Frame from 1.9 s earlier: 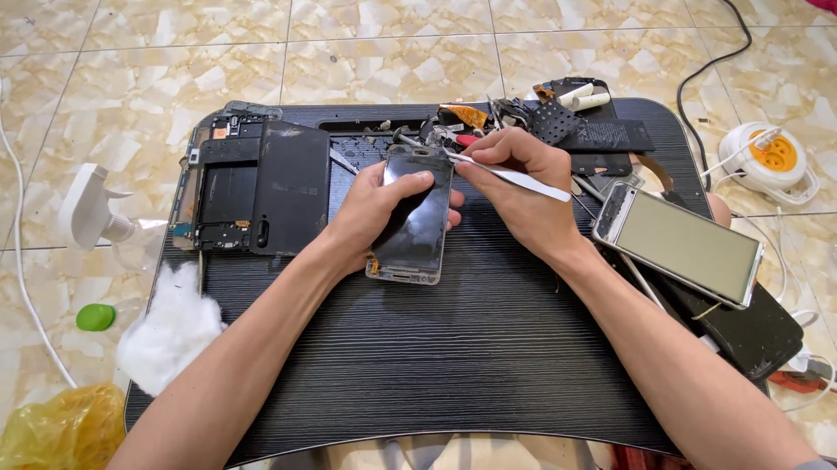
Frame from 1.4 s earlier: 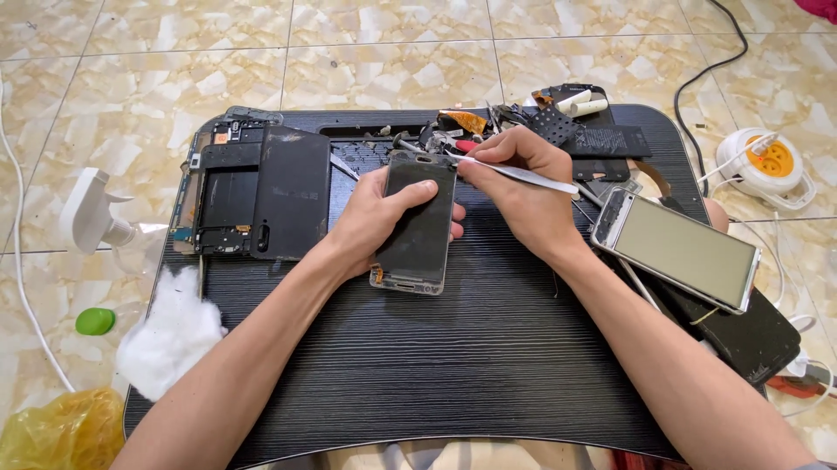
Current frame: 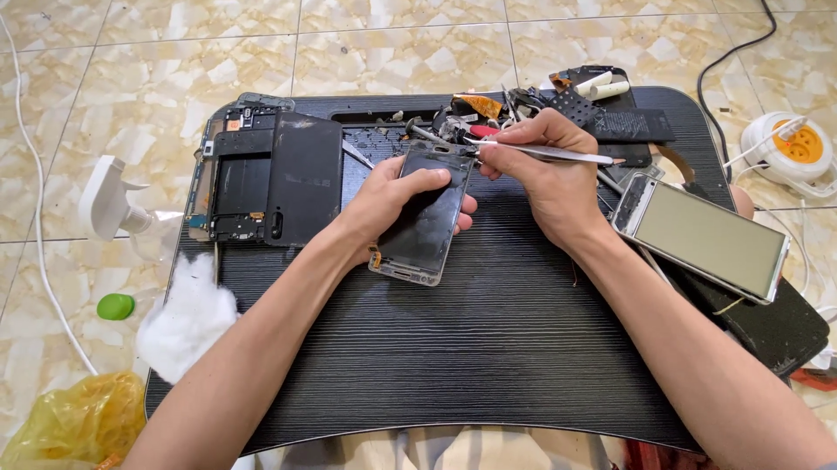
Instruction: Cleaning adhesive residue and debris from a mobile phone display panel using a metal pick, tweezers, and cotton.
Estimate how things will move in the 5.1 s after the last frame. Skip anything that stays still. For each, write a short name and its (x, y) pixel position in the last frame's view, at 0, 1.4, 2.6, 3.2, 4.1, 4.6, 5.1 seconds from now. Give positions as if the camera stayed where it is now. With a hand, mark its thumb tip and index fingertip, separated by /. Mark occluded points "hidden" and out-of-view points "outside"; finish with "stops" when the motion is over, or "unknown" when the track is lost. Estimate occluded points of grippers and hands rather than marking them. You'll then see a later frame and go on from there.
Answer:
black phone display panel: (424, 217) (434, 213) (449, 204) (454, 211) stops
silver metal tweezers: (547, 153) (561, 143) (571, 158) stops
small thin metal pick: hidden hidden (467, 142) (465, 150) (460, 152) (455, 154) (455, 157)
right hand: (481, 152)/(501, 142) (495, 133)/(508, 132) (479, 154)/(471, 147) (480, 163)/(471, 165) (467, 162)/(467, 167) (462, 163)/(463, 170) (460, 163)/(459, 170)

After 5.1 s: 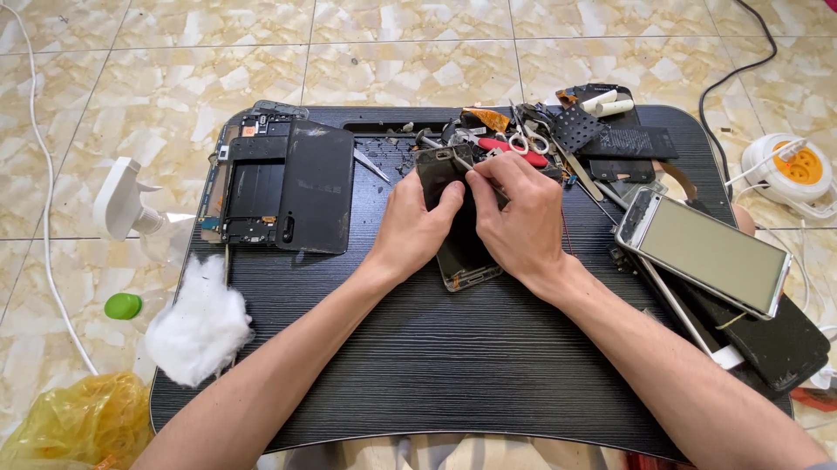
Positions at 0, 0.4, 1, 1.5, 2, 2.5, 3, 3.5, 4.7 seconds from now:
small thin metal pick: (464, 163) (462, 163) (462, 164) (468, 164) (468, 163) (468, 163) (463, 165) (450, 171) (443, 184)
left hand: (458, 187)/(460, 171) (459, 186)/(461, 173) (458, 184)/(456, 175) (461, 185)/(456, 176) (458, 187)/(460, 178) (459, 186)/(461, 178) (460, 188)/(458, 183) stops
right hand: (469, 170)/(468, 176) (467, 169)/(467, 177) (467, 173)/(472, 175) (474, 175)/(482, 170) (471, 172)/(472, 176) (471, 168)/(475, 178) (467, 171)/(472, 182) (457, 175)/(461, 188) (451, 187)/(452, 194)

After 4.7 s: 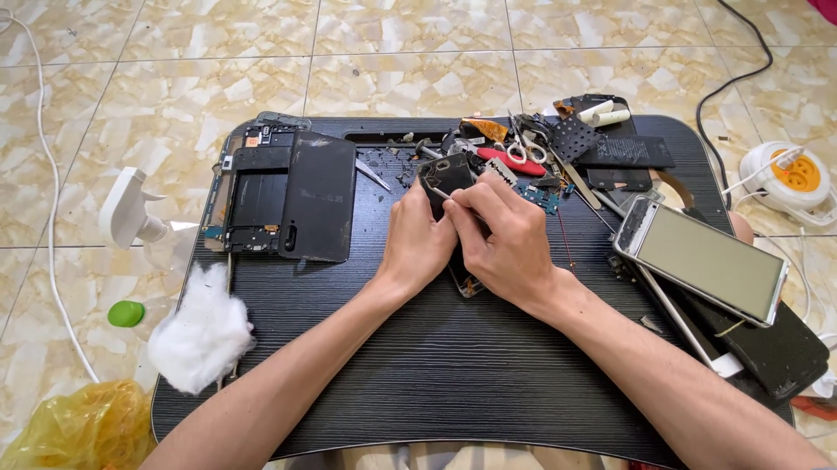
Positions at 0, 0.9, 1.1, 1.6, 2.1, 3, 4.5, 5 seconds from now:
black phone display panel: (459, 225) (460, 222) (452, 222) (449, 234) (448, 235) (451, 229) (485, 238) (489, 241)
small thin metal pick: (442, 195) (436, 192) (452, 182) (459, 173) (447, 192) (451, 178) (471, 177) (472, 177)
left hand: (458, 204)/(454, 197) (459, 199)/(453, 197) (453, 175)/(455, 192) (450, 185)/(438, 180) (430, 168)/(424, 167) (460, 223)/(426, 172) (469, 183)/(459, 179) (475, 189)/(465, 183)
right hand: (450, 197)/(451, 205) (446, 195)/(449, 206) (456, 186)/(461, 196) (470, 182)/(469, 182) (466, 196)/(462, 202) (463, 182)/(461, 184) (471, 182)/(462, 206) (462, 172)/(467, 215)

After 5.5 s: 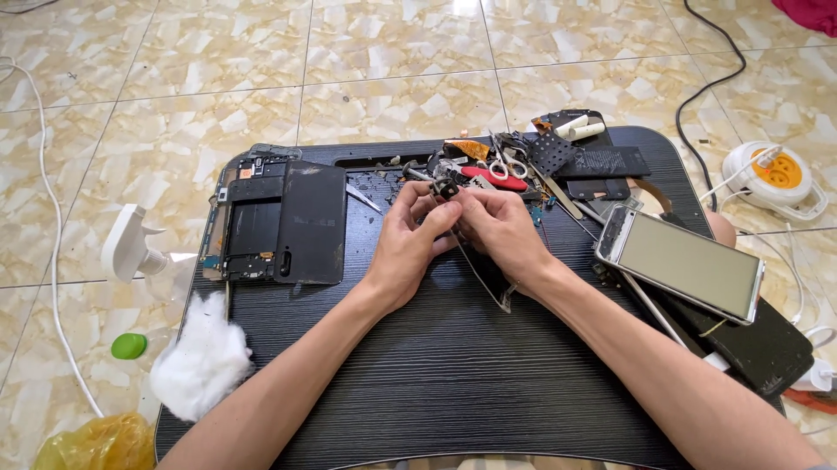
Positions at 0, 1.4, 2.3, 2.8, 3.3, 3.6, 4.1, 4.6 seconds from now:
black phone display panel: (475, 251) (474, 252) (450, 230) (427, 239) stops
small thin metal pick: (454, 191) (460, 187) (480, 165) (450, 185) (442, 191) stops
left hand: (457, 204)/(448, 196) (462, 207)/(449, 190) (418, 183)/(429, 161) (442, 183)/(439, 179) (435, 192)/(434, 176) stops
right hand: (455, 185)/(458, 222) (468, 183)/(476, 224) (487, 163)/(484, 215) (451, 188)/(472, 201) (443, 198)/(469, 207) (445, 197)/(469, 210) (451, 197)/(455, 190) (460, 192)/(457, 191)

